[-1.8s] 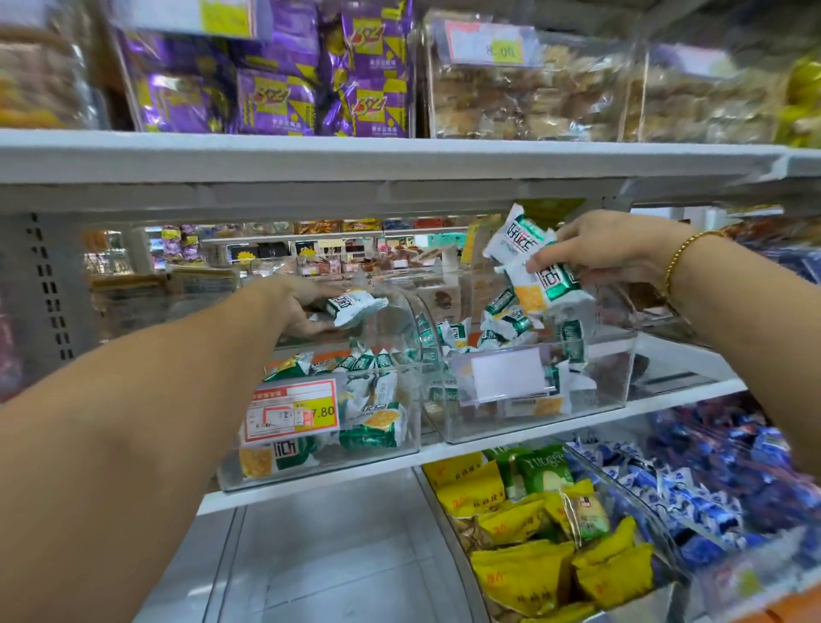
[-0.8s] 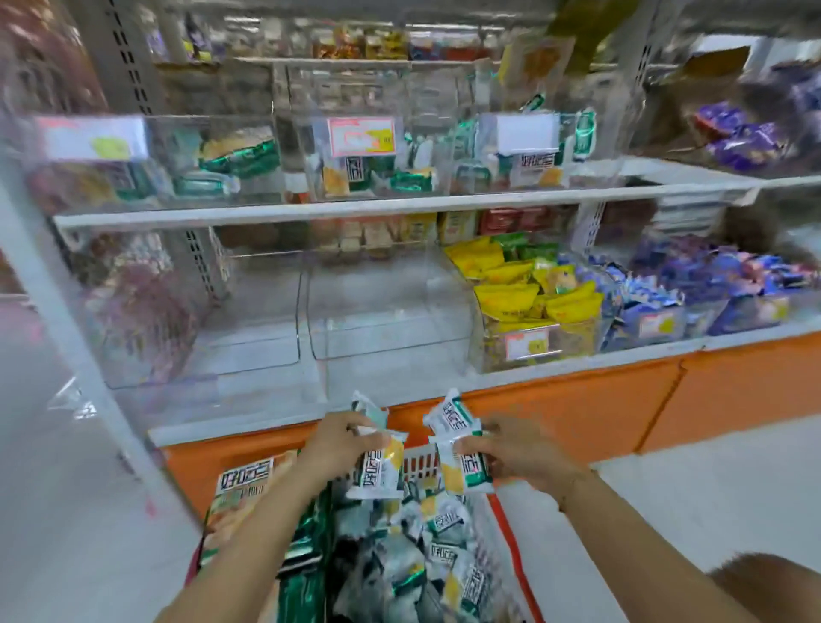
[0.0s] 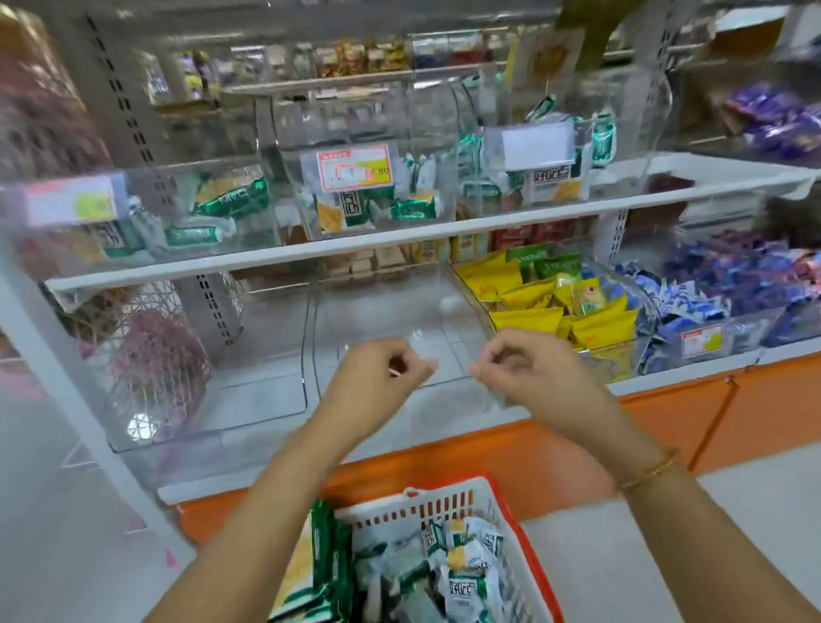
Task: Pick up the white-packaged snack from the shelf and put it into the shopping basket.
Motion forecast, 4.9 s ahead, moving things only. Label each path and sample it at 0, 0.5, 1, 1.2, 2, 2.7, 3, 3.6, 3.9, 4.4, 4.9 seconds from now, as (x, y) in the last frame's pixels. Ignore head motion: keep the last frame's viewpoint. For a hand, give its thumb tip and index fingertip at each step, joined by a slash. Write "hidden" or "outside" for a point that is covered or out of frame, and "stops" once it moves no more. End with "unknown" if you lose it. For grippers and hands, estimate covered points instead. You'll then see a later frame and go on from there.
white-green snack packets: hidden hidden hidden hidden hidden (393, 180) (396, 170) (395, 169) (393, 172) (387, 154) (397, 38)
white-green snack packets: hidden hidden hidden hidden (495, 128) (462, 149) (460, 146) (467, 155) (463, 155) (473, 133) (523, 22)
left hand: (436, 359)/(417, 382) (390, 61)/(370, 90) (419, 153)/(420, 148) (420, 165)/(415, 159) (414, 179)/(386, 177) (423, 176)/(396, 179) (410, 182)/(387, 187) (392, 191)/(386, 190) (395, 176)/(386, 173) (389, 155)/(381, 149) (403, 70)/(378, 23)
right hand: (468, 369)/(481, 379) (530, 50)/(539, 47) (534, 148)/(516, 112) (549, 151)/(518, 125) (486, 121)/(492, 120) (457, 134)/(469, 145) (444, 135)/(452, 143) (446, 147)/(461, 153) (442, 141)/(461, 145) (467, 121)/(479, 130) (520, 0)/(526, 10)

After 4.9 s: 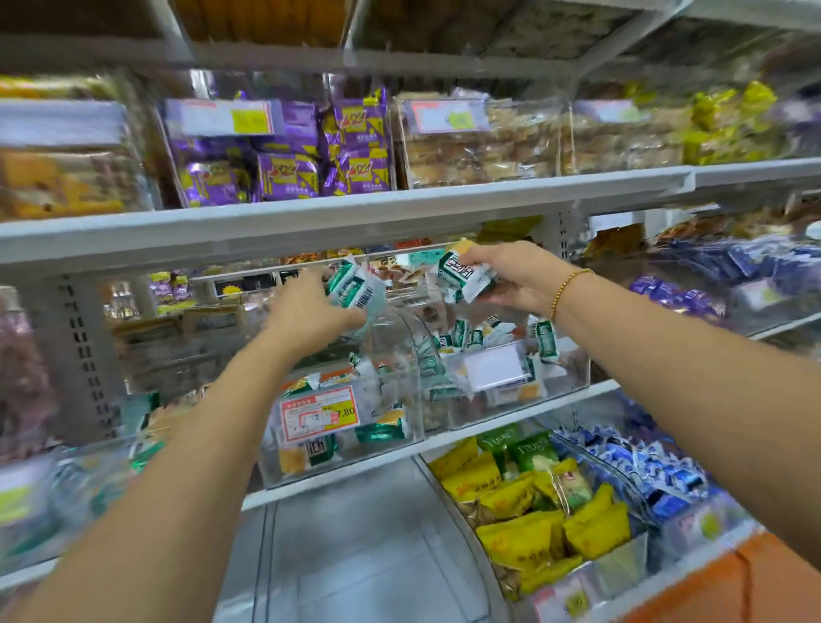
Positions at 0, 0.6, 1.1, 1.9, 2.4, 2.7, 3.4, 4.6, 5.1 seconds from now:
white-green snack packets: (355, 293) outside outside hidden hidden hidden hidden hidden hidden
white-green snack packets: (459, 274) outside outside hidden hidden hidden hidden hidden hidden
white-green snack packets: hidden hidden hidden hidden hidden (362, 379) (367, 375) (399, 286) (426, 291)
left hand: (363, 319)/(338, 281) outside outside (183, 364)/(166, 376) (276, 341)/(273, 337) (274, 333)/(268, 330) (267, 331)/(261, 329) unknown
right hand: (455, 263)/(460, 264) outside outside (305, 310)/(311, 312) (354, 376)/(345, 350) (339, 390)/(345, 362) (337, 391)/(329, 367) (400, 309)/(387, 264) (424, 311)/(420, 269)

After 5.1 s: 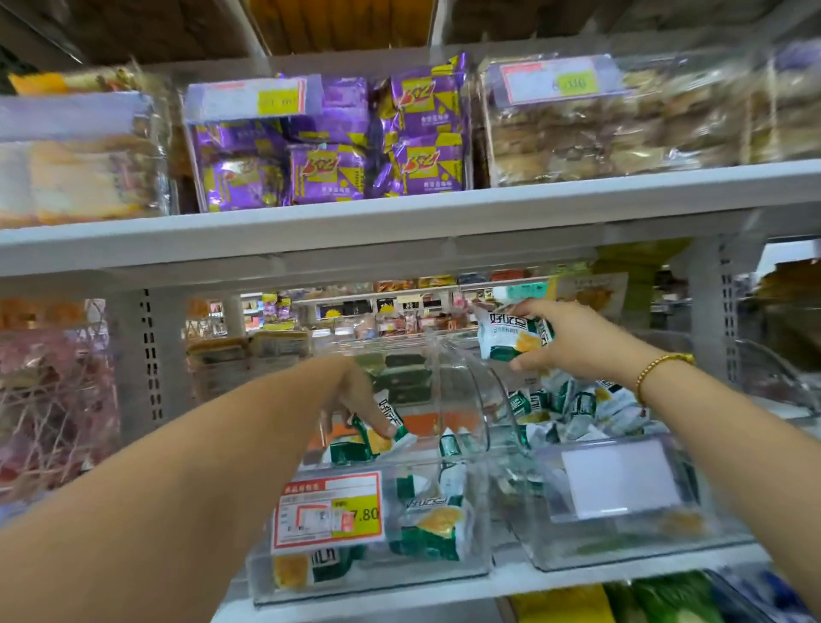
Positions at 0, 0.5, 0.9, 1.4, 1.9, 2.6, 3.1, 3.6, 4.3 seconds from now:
white-green snack packets: (512, 334) (512, 341) (525, 338) (523, 342) (534, 313) outside hidden hidden hidden
white-green snack packets: (372, 434) (406, 442) (406, 453) (404, 448) (394, 385) outside outside hidden hidden
left hand: (399, 454)/(365, 426) (394, 461)/(355, 455) (429, 444)/(392, 431) (432, 449)/(416, 447) (408, 371)/(397, 382) outside outside outside (445, 365)/(393, 393)
right hand: (508, 362)/(507, 303) (505, 369)/(498, 308) (517, 371)/(510, 310) (513, 369)/(511, 309) (514, 349)/(526, 281) outside/(407, 581) unknown

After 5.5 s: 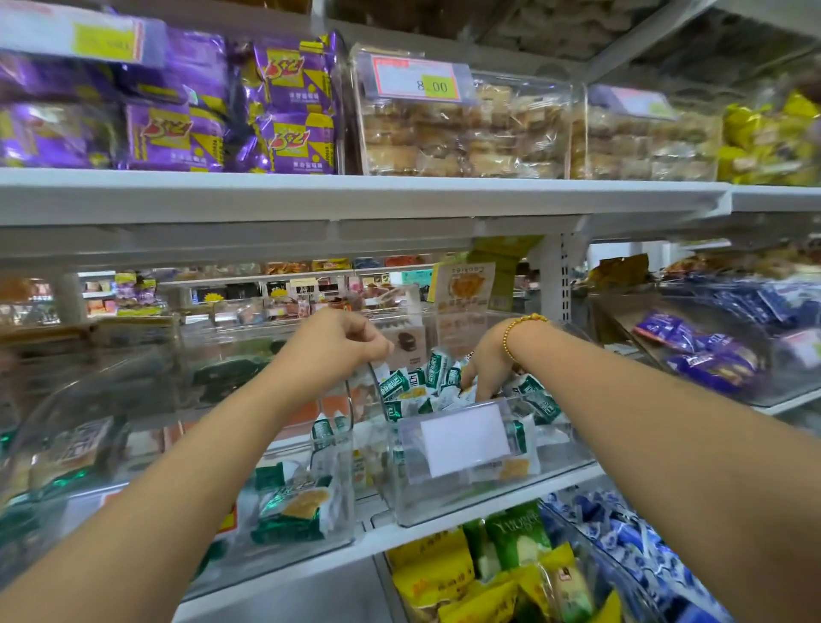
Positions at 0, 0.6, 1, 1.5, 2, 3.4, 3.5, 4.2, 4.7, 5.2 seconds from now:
white-green snack packets: (529, 396) (474, 360) (548, 430) (552, 431) hidden (442, 333) (450, 334) (461, 327) stops
white-green snack packets: hidden hidden hidden hidden hidden (324, 432) (324, 432) (322, 415) (316, 424) (312, 429)
right hand: (477, 408)/(463, 383) (462, 338)/(495, 346) (513, 358)/(519, 370) (497, 408)/(517, 397) unknown

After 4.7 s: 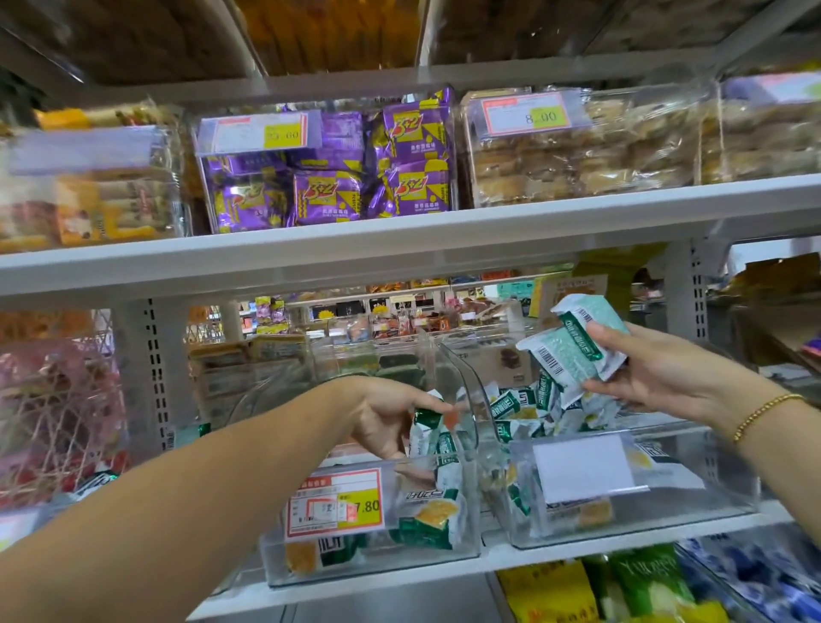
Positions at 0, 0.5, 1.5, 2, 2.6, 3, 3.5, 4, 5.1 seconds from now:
white-green snack packets: (573, 347) (578, 345) (484, 394) outside outside hidden hidden hidden hidden
white-green snack packets: (432, 437) (429, 441) (268, 450) outside hidden hidden hidden hidden hidden
white-green snack packets: (322, 552) (322, 552) (322, 552) (322, 552) (322, 552) (322, 552) (322, 552) (322, 552) (333, 527)
left hand: (458, 416)/(460, 447) (449, 429)/(447, 447) (317, 478)/(335, 361) outside outside outside (85, 505)/(93, 503) (257, 426)/(247, 423) (252, 462)/(255, 440)
right hand: (585, 330)/(565, 326) (586, 331)/(571, 329) (508, 389)/(481, 333) outside outside outside (287, 475)/(299, 474) (382, 445)/(394, 460) (337, 491)/(305, 446)

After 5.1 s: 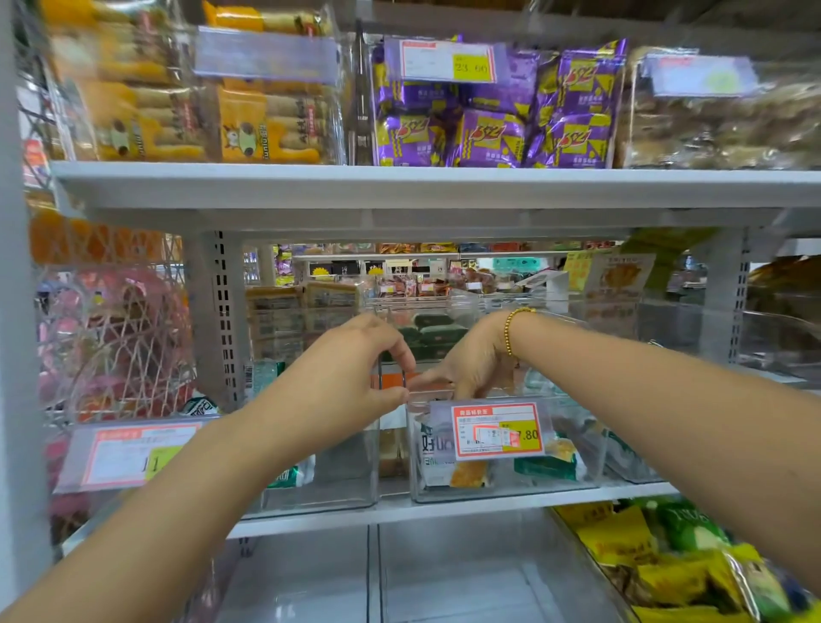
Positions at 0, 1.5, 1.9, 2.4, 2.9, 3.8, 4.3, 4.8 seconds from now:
white-green snack packets: (452, 460) (453, 374) (603, 270) (645, 296) (650, 301) (698, 303) outside outside
white-green snack packets: (552, 460) (552, 460) (552, 460) (552, 460) (544, 425) (547, 358) outside outside
left hand: (421, 392)/(425, 372) (435, 377)/(435, 360) (525, 337)/(514, 343) (514, 406)/(485, 404) (555, 410)/(505, 407) (552, 373)/(532, 357) outside/(570, 614) outside
right hand: (455, 429)/(402, 388) (449, 389)/(435, 358) (587, 278)/(561, 277) (635, 309)/(601, 297) (641, 311)/(605, 301) (685, 317)/(633, 302) outside outside

